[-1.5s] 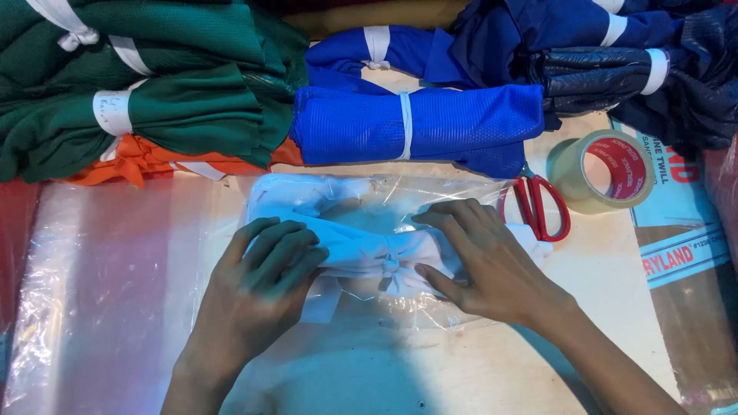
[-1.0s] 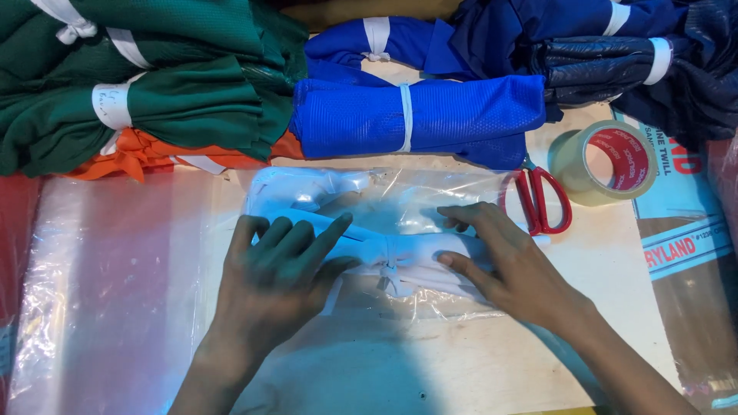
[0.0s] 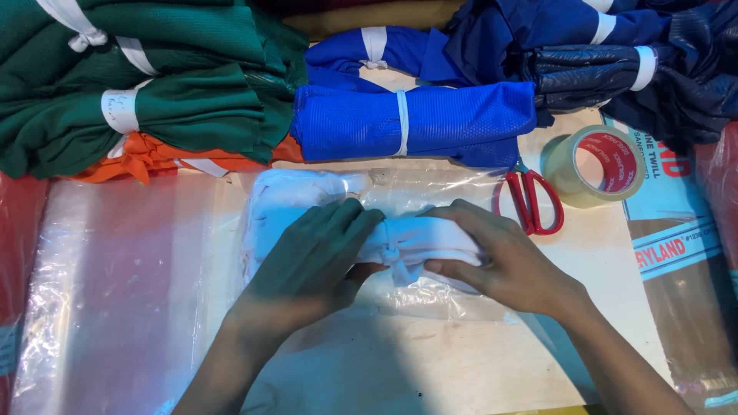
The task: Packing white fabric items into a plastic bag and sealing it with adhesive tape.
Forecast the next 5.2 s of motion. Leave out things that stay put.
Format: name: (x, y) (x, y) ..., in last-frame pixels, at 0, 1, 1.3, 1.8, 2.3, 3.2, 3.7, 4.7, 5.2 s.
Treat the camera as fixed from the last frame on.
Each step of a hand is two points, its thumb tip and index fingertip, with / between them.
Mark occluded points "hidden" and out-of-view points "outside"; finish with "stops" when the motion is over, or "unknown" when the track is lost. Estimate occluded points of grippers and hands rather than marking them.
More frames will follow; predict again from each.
tied white fabric bundle: (398, 242) (421, 237) (442, 242) (438, 235) (529, 194) (569, 262) (578, 285) (450, 249) (449, 249)
clear plastic bag: (369, 207) (369, 207) (369, 207) (369, 207) (369, 207) (355, 269) (348, 271) (361, 266) (368, 261)
left hand: (381, 268)/(381, 223) (349, 218)/(378, 202) (382, 253)/(430, 211) (421, 284)/(436, 260) (425, 290)/(388, 232) (484, 289)/(467, 278) (449, 277)/(448, 287) (501, 354)/(520, 306) (510, 335)/(525, 305)
right hand: (430, 266)/(421, 215) (466, 259)/(460, 196) (472, 255)/(484, 190) (542, 179)/(481, 154) (552, 190)/(535, 167) (590, 234)/(557, 222) (591, 270)/(607, 291) (470, 285)/(470, 216) (508, 306)/(472, 277)

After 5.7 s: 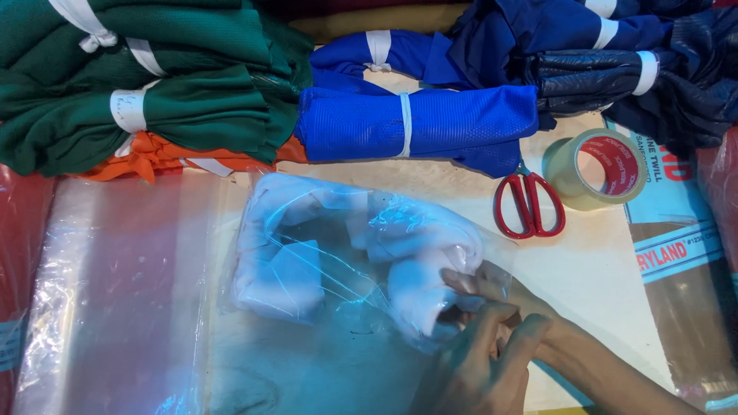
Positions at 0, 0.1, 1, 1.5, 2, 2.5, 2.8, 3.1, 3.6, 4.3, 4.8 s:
tied white fabric bundle: (424, 259) (411, 260) (404, 284) (409, 253) (389, 247) (388, 245) (388, 243) (381, 246) (381, 246) (377, 252) (373, 244)
clear plastic bag: (363, 263) (359, 267) (369, 266) (399, 252) (400, 244) (394, 250) (394, 247) (392, 249) (393, 253) (393, 255) (398, 259)
curved white fabric bundle: (256, 239) (256, 239) (256, 239) (256, 239) (311, 226) (307, 232) (307, 230) (317, 233) (316, 236) (320, 242) (321, 245)
left hand: (548, 359)/(547, 316) (562, 363)/(558, 332) (438, 213)/(434, 220) (369, 160)/(369, 155) (310, 192)/(305, 161) (304, 201)/(292, 165) (303, 200)/(291, 163) (311, 202)/(304, 167) (316, 202)/(324, 172) (325, 206)/(327, 174) (322, 205)/(326, 175)
right hand: (458, 271)/(441, 259) (461, 268)/(439, 271) (442, 278)/(438, 229) (444, 286)/(462, 230) (444, 295)/(432, 242) (417, 293)/(397, 262) (441, 293)/(419, 270) (400, 284)/(392, 252) (412, 258)/(394, 221) (402, 263)/(385, 205) (378, 291)/(394, 195)

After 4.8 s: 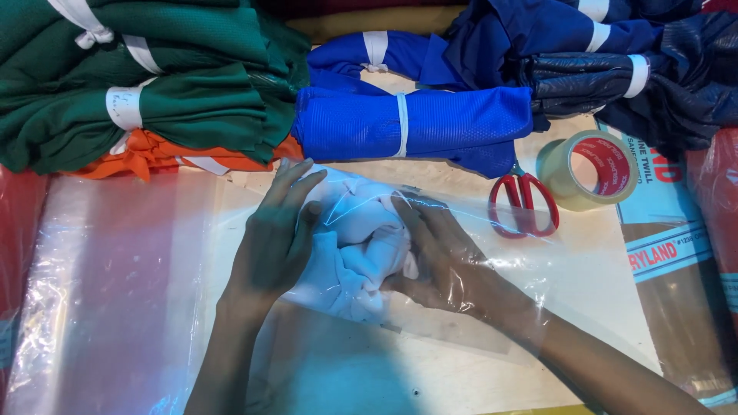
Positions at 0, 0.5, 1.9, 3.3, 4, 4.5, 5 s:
tied white fabric bundle: (371, 244) (380, 236) (399, 251) (404, 252) (405, 269) (412, 257) (407, 254)
clear plastic bag: (398, 256) (397, 254) (382, 228) (394, 229) (398, 247) (402, 234) (394, 232)
curved white fabric bundle: (321, 244) (294, 234) (361, 311) (373, 322) (375, 334) (387, 328) (383, 325)
left hand: (322, 205)/(326, 175) (418, 308)/(444, 280) (341, 177)/(354, 157) (363, 198)/(359, 168) (399, 211)/(380, 202) (347, 177)/(350, 195) (317, 179)/(336, 167)
right hand: (376, 291)/(393, 196) (498, 282)/(472, 237) (423, 187)/(423, 163) (411, 204)/(412, 171) (400, 214)/(409, 173) (439, 190)/(438, 174) (444, 187)/(436, 170)

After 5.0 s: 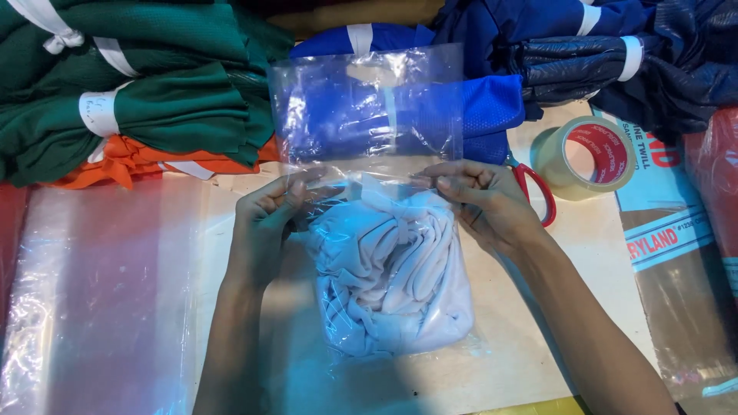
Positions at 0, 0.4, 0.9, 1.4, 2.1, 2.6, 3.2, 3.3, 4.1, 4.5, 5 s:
tied white fabric bundle: (401, 254) (405, 254) (402, 249) (405, 250) (399, 217) (400, 209) (413, 227) (403, 227) (397, 237) (394, 234) (393, 227)
clear plastic bag: (386, 231) (390, 231) (393, 261) (397, 264) (389, 226) (389, 221) (399, 235) (392, 238) (389, 246) (386, 245) (385, 237)
curved white fabric bundle: (378, 329) (382, 325) (381, 321) (381, 323) (377, 284) (373, 276) (387, 293) (380, 297) (376, 306) (374, 305) (372, 299)
left hand: (304, 180)/(323, 166) (327, 198)/(328, 161) (301, 220)/(327, 226) (341, 242)/(332, 206) (343, 206)/(348, 183) (346, 208)/(348, 189) (357, 243)/(347, 200) (322, 210)/(339, 182) (317, 175)/(329, 185) (299, 167)/(329, 182) (305, 163)/(338, 176)
right hand: (436, 182)/(428, 164) (437, 188)/(428, 159) (479, 157)/(444, 191) (453, 219)/(429, 158) (438, 192)/(456, 138) (426, 215)/(428, 166) (460, 156)/(453, 170) (450, 159)/(445, 172) (455, 157)/(453, 166) (461, 163)/(480, 168) (443, 173)/(430, 163)

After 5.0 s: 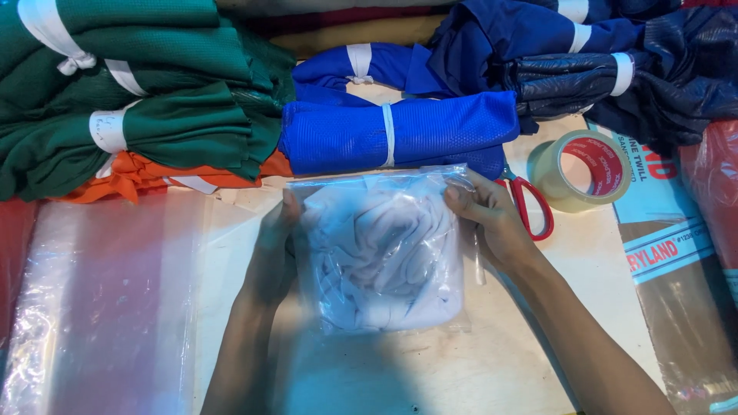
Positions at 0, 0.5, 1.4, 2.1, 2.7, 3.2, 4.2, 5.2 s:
tied white fabric bundle: (392, 240) (382, 210) (377, 207) (377, 213) (381, 220) (379, 222) (391, 201) (381, 204)
clear plastic bag: (384, 250) (371, 214) (367, 212) (367, 215) (368, 222) (368, 221) (383, 216) (376, 211)
curved white fabric bundle: (371, 311) (360, 272) (360, 269) (362, 273) (364, 280) (361, 281) (374, 271) (365, 270)
left hand: (306, 178)/(338, 191) (343, 212)/(330, 182) (345, 237)/(322, 176) (353, 249)/(314, 180) (346, 250)/(318, 184) (341, 245)/(317, 186) (349, 238)/(332, 189) (359, 238)/(291, 156)
right hand: (440, 187)/(428, 178) (429, 228)/(435, 169) (414, 243)/(430, 167) (421, 237)/(426, 165) (446, 207)/(434, 171) (441, 207)/(435, 172) (449, 221)/(451, 171) (427, 228)/(444, 158)

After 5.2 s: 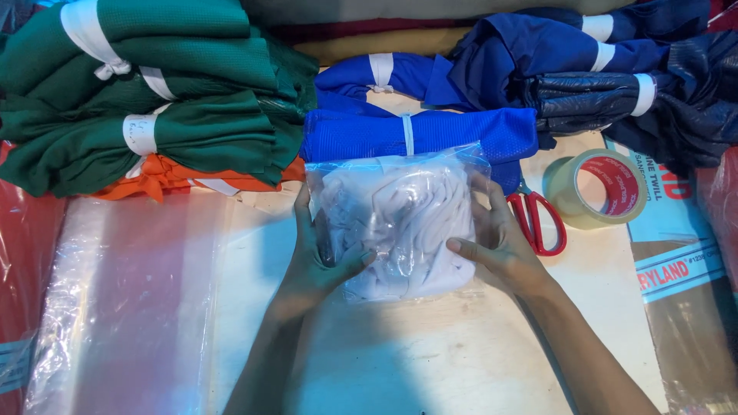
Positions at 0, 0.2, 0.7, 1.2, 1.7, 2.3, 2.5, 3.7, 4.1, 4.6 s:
tied white fabric bundle: (406, 225) (406, 224) (422, 226) (431, 266) (437, 293) stops
clear plastic bag: (398, 227) (398, 226) (405, 232) (407, 265) (416, 286) stops
curved white fabric bundle: (386, 284) (386, 284) (410, 292) (405, 323) (406, 337) stops
roll of clear adhesive tape: (596, 189) (596, 189) (596, 189) (592, 186) (539, 170) (428, 201) (436, 187) (438, 204) (427, 209) (428, 210)
left hand: (380, 251)/(316, 168) (387, 259)/(313, 168) (438, 258)/(417, 186) (448, 254)/(457, 232) (437, 233)/(444, 232) (444, 253)/(418, 181) (458, 281)/(421, 200) (441, 249)/(435, 201) (435, 251)/(438, 228) (440, 255)/(442, 233)
right hand: (445, 243)/(464, 174) (440, 251)/(474, 165) (443, 258)/(476, 167) (566, 175)/(613, 175) (578, 192)/(560, 189) (454, 243)/(438, 218) (472, 216)/(450, 190) (449, 245)/(431, 220) (446, 243)/(417, 224) (442, 246)/(420, 233)

